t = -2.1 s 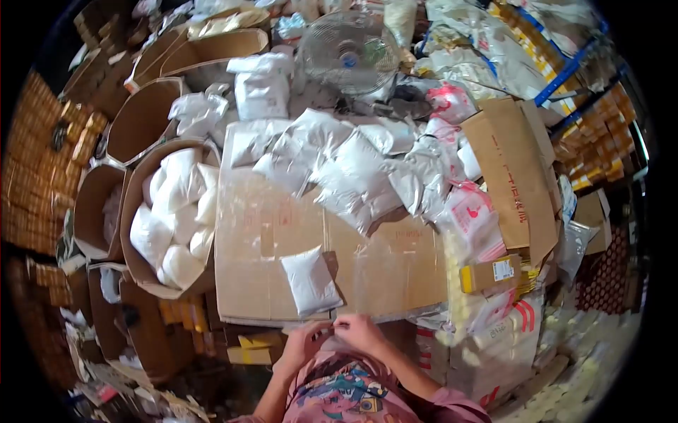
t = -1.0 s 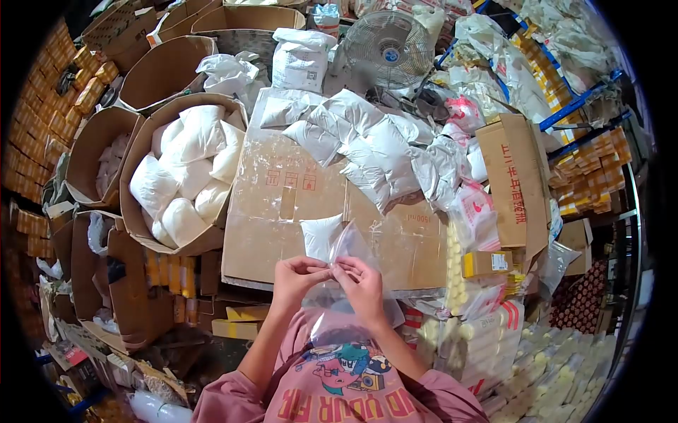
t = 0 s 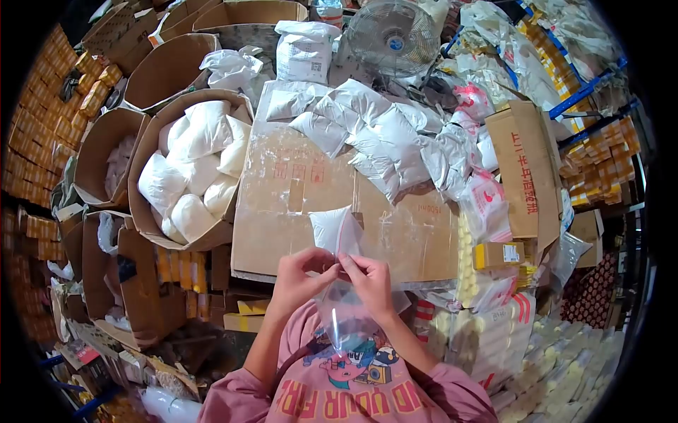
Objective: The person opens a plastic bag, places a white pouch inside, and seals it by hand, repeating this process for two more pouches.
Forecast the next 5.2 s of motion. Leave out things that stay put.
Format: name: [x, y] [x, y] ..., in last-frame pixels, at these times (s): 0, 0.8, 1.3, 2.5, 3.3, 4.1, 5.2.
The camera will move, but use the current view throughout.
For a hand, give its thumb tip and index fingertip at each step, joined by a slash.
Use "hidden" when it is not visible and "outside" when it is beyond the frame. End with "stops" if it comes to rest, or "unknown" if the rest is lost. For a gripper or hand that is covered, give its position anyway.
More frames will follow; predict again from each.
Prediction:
clear plastic zip bag: [345, 309] [322, 307] [334, 310] [356, 321] [361, 326] [339, 285] [339, 316]
left hand: [338, 269]/[333, 261] [308, 270]/[303, 269] [306, 267]/[307, 267] [325, 276]/[328, 273] [340, 275]/[342, 278] [299, 257]/[294, 257] [325, 317]/[326, 312]
right hand: [344, 258]/[338, 261] [316, 270]/[317, 268] [311, 278]/[314, 271] [329, 284]/[337, 282] [340, 284]/[347, 281] [362, 271]/[370, 277] [375, 333]/[370, 324]

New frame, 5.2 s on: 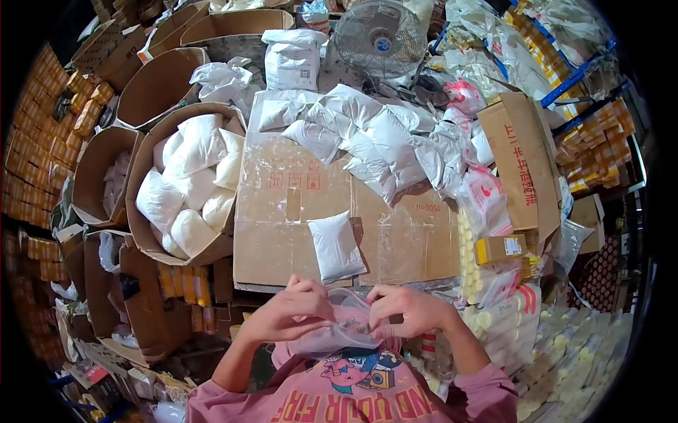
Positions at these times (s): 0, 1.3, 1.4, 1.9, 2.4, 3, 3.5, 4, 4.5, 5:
clear plastic zip bag: [341, 324] [361, 322] [359, 312] [346, 282] [354, 276] [367, 279] [364, 281] [374, 285] [365, 268] [367, 264]
white pouch: [337, 247] [337, 247] [337, 247] [337, 247] [346, 243] [361, 257] stops
left hand: [328, 326]/[328, 321] [324, 293]/[327, 296] [330, 284]/[331, 284] [326, 275]/[327, 280] [330, 268]/[330, 280] [342, 262]/[343, 273] [346, 277]/[346, 277] [349, 291]/[352, 291] [350, 270]/[346, 270] [346, 253]/[343, 263]
right hand: [379, 338]/[373, 330] [371, 283]/[373, 287] [368, 279]/[371, 279] [360, 267]/[363, 271] [371, 271]/[371, 272] [384, 272]/[386, 277] [386, 283]/[385, 280] [398, 279]/[395, 279] [382, 262]/[382, 259] [379, 258]/[379, 256]

